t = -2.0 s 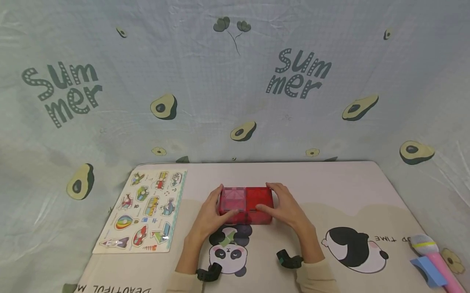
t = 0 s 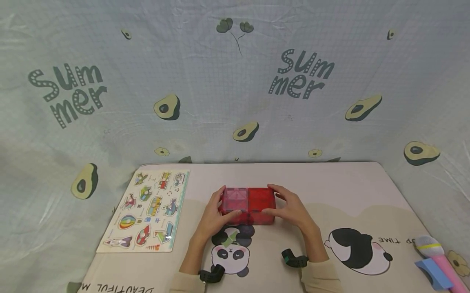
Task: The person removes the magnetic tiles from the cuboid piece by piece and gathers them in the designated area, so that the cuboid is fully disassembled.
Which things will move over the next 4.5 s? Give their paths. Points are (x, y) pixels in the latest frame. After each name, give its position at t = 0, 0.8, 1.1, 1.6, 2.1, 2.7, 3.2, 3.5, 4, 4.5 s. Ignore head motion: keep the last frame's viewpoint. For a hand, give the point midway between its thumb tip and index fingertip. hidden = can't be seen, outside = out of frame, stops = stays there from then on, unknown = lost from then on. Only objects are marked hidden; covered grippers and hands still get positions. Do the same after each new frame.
red square magnetic tile: (261, 198) (261, 198) (261, 198) (261, 197) (261, 197) (261, 197) (261, 196) (264, 191) (271, 179) (280, 172)
right hand: (262, 198) (263, 197) (262, 196) (262, 197) (263, 196) (265, 193) (266, 191) (270, 188) (275, 178) (282, 174)

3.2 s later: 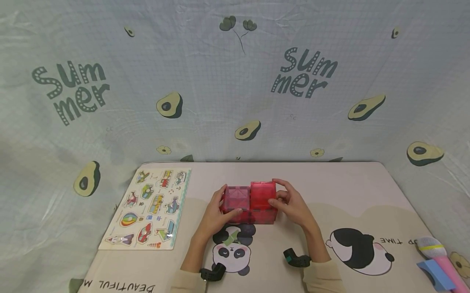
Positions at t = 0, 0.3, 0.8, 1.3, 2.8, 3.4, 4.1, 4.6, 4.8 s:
red square magnetic tile: (263, 195) (266, 190) (273, 179) (281, 172) (286, 173) stops
right hand: (268, 190) (271, 187) (277, 178) (284, 173) (289, 173) stops

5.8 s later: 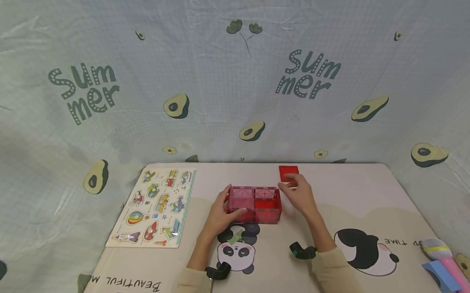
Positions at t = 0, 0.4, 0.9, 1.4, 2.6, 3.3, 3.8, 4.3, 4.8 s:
right hand: (279, 180) (275, 187) (274, 192) (274, 193) (279, 193) (285, 195) (289, 197) stops

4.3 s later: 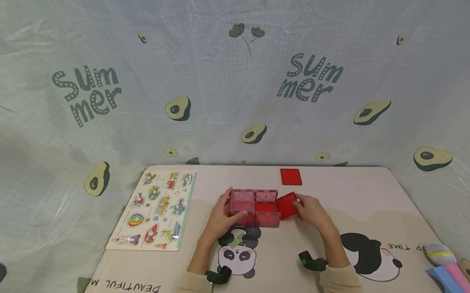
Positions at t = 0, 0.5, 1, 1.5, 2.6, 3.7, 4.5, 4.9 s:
red square magnetic tile: (288, 205) (288, 204) (290, 200) (300, 187) (316, 177) stops
right hand: (290, 201) (290, 201) (295, 201) (305, 189) (320, 178) (326, 185) (327, 181) (325, 175)

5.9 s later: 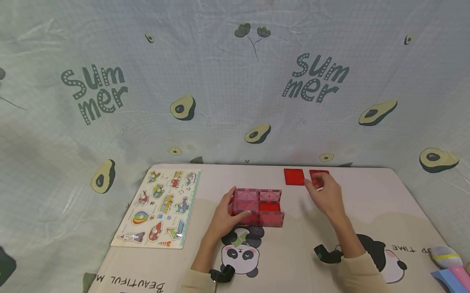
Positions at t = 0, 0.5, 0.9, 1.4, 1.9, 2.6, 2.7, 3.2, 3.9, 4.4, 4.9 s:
pink translucent square magnetic tile: (272, 219) (272, 219) (272, 219) (272, 219) (272, 219) (273, 220) (273, 220) (273, 222) (277, 221) (280, 215) (289, 206)
right hand: (307, 180) (292, 189) (282, 198) (272, 212) (273, 220) (273, 224) (273, 225) (273, 226) (277, 225) (282, 221) (290, 212)

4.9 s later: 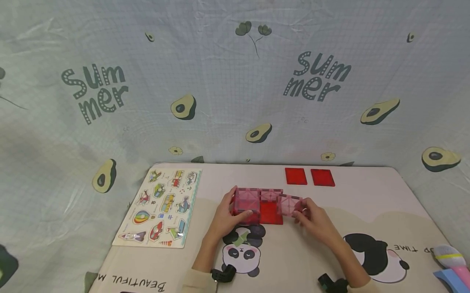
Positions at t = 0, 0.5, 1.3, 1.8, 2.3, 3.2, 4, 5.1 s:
pink translucent square magnetic tile: (290, 206) (297, 197) (326, 182) (341, 178) (349, 173) stops
right hand: (291, 211) (300, 204) (328, 189) (342, 185) (352, 178) (358, 178) (352, 182) (356, 174)

